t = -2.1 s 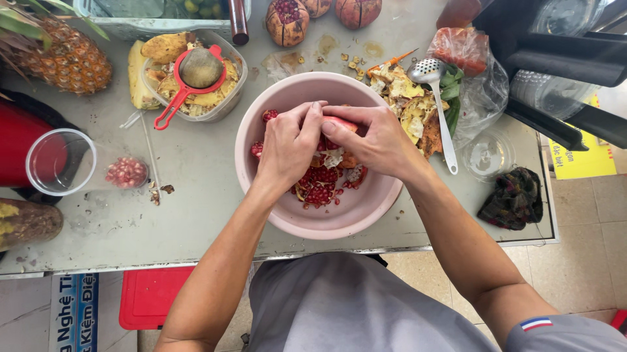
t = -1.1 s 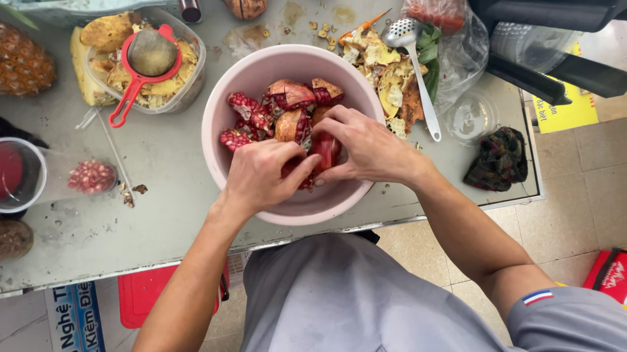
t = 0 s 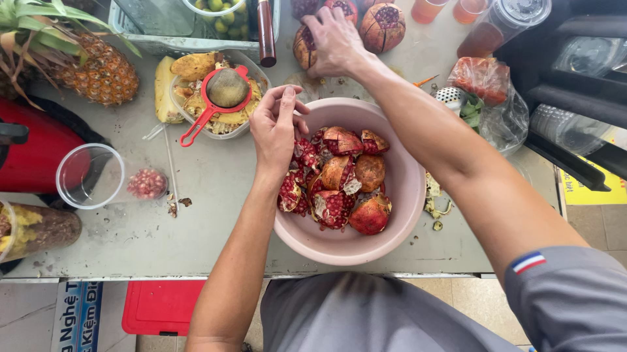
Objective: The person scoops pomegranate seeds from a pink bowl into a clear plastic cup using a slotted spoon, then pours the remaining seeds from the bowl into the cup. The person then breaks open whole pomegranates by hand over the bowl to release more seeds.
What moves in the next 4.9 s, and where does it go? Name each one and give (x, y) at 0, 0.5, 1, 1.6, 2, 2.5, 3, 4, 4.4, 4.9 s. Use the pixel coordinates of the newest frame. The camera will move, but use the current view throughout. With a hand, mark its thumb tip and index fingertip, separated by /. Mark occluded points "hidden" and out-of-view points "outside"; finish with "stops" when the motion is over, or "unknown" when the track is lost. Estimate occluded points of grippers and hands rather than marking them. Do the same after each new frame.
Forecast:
scored orange-brown pomegranate: (310, 47) (353, 130) (362, 145) (366, 155) (356, 154) (352, 161) (358, 156) (340, 152) (320, 151) (318, 160)
left hand: (289, 92)/(300, 93) (345, 95)/(337, 90) (338, 112)/(345, 119) (302, 114)/(326, 115) (271, 114)/(300, 107) (302, 114)/(333, 130) (327, 117)/(333, 145) (292, 134)/(322, 127) (289, 127)/(312, 126) (292, 122)/(305, 138)
right hand: (311, 72)/(305, 16) (339, 165)/(352, 62) (354, 129)/(358, 113) (422, 114)/(374, 114) (419, 143)/(399, 117) (369, 161)/(375, 139) (344, 145)/(343, 124) (396, 123)/(368, 112) (359, 134)/(367, 109) (342, 123)/(347, 110)

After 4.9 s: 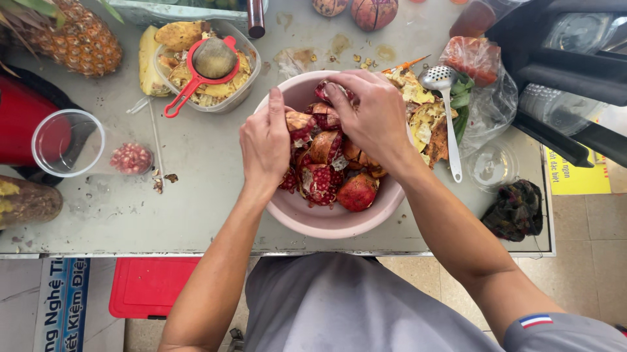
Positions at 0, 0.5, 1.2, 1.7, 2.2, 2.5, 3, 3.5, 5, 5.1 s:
scored orange-brown pomegranate: (299, 125) (310, 128) (309, 126) (290, 118) (291, 131) (362, 149) (351, 132) (349, 128) (344, 121) (344, 119)
left hand: (273, 89)/(289, 110) (288, 100)/(312, 111) (298, 111)/(307, 116) (267, 102)/(270, 104) (309, 133)/(293, 108) (312, 126)/(296, 112) (348, 100)/(348, 108) (335, 93)/(360, 113) (311, 95)/(340, 112) (303, 95)/(336, 107)
right hand: (326, 90)/(332, 78) (330, 111)/(316, 107) (346, 115)/(331, 105) (302, 129)/(301, 92) (361, 134)/(367, 103) (357, 172)/(369, 118) (360, 110)/(349, 109) (384, 99)/(362, 108) (380, 101)/(354, 100) (387, 100)/(358, 98)

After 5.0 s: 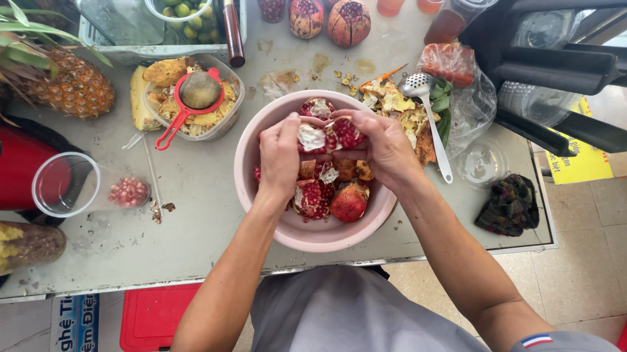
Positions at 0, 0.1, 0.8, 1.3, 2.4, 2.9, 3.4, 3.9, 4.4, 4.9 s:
scored orange-brown pomegranate: (327, 135) (327, 133) (324, 135) (327, 133) (333, 210) hidden hidden hidden hidden hidden
large scored reddish pomegranate: (349, 23) (349, 23) (349, 23) (349, 23) (349, 23) (349, 23) (347, 11) (323, 80) (313, 115) (319, 135)
left hand: (293, 114)/(323, 126) (286, 115)/(318, 123) (294, 115)/(312, 116) (279, 122)/(293, 118) (298, 171)/(291, 172) (320, 173)/(301, 150) (293, 137)/(287, 124) (301, 54)/(305, 58) (307, 97)/(308, 107) (276, 101)/(305, 112)
right hand: (358, 113)/(336, 114) (365, 111)/(339, 112) (365, 122)/(343, 112) (378, 131)/(361, 117) (326, 228)/(328, 210) (344, 51)/(358, 26) (333, 39)/outside (319, 132)/(335, 40) (314, 117)/(325, 95) (368, 96)/(341, 101)

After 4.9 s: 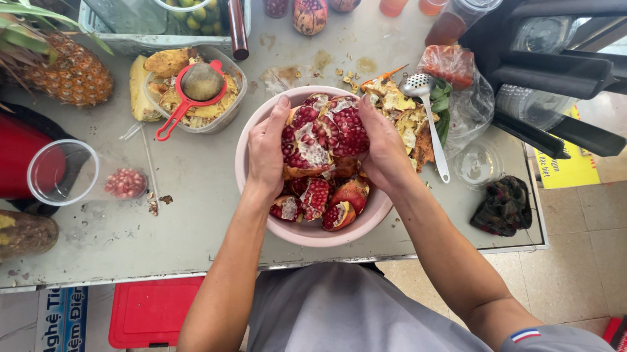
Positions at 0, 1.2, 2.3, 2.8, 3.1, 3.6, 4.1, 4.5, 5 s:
large scored reddish pomegranate: (325, 135) (314, 132) (311, 138) (307, 131) (261, 141) (232, 139) (270, 143) (309, 136) (311, 139)
left hand: (279, 101)/(307, 112) (290, 96)/(295, 121) (279, 102)/(302, 117) (235, 99)/(271, 108) (227, 102)/(266, 112) (201, 111)/(230, 109) (238, 105)/(275, 122) (298, 107)/(298, 124) (300, 116)/(304, 130)
right hand: (370, 98)/(343, 102) (328, 129)/(325, 109) (328, 106)/(308, 107) (360, 98)/(334, 94) (332, 101)/(318, 91) (286, 189)/(271, 160) (299, 204)/(289, 185) (306, 135)/(301, 115) (322, 127)/(311, 120)

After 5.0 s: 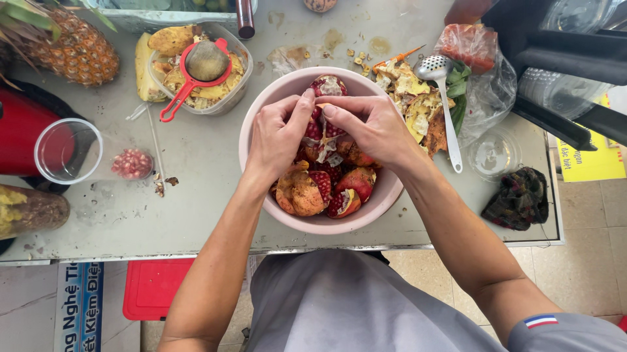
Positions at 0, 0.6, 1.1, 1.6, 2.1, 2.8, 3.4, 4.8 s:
large scored reddish pomegranate: (319, 119) (283, 120) (300, 118) (354, 92) (353, 97) (357, 88) hidden hidden
small scored pink pomegranate: (320, 4) (320, 4) (320, 4) (320, 4) (320, 4) outside (313, 91) (315, 129)
left hand: (309, 94)/(313, 109) (253, 78)/(292, 98) (295, 81)/(301, 98) (375, 85)/(364, 84) (369, 84)/(364, 72) (318, 30)/(319, 27) (301, 56)/(306, 75) (280, 90)/(307, 105)
right hand: (332, 107)/(321, 99) (363, 103)/(344, 91) (339, 192)/(328, 162) (396, 117)/(395, 103) (377, 34)/(372, 28) (315, 5)/outside (314, 129)/(327, 49) (360, 81)/(331, 92)

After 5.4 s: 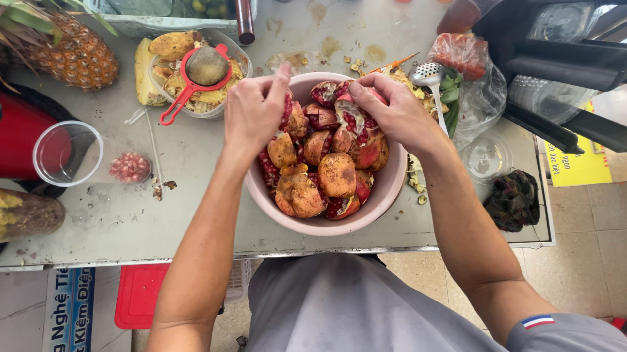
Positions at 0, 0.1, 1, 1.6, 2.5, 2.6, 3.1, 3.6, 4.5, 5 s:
small scored pink pomegranate: (318, 108) (317, 103) (326, 99) (311, 112) (309, 122) (309, 122) (294, 120) (291, 125) (280, 140) (280, 140)
left hand: (285, 68)/(279, 105) (300, 73)/(291, 92) (296, 47)/(304, 49) (319, 88)/(316, 96) (308, 93)/(313, 107) (304, 91)/(318, 111) (252, 84)/(289, 93) (302, 122)/(273, 105) (319, 32)/(321, 35) (308, 21)/(321, 34)
right hand: (351, 89)/(348, 91) (351, 86)/(345, 91) (347, 102)/(349, 86) (326, 110)/(316, 90) (315, 111)/(307, 101) (317, 112)/(308, 99) (347, 109)/(329, 97) (314, 147)/(321, 105) outside outside

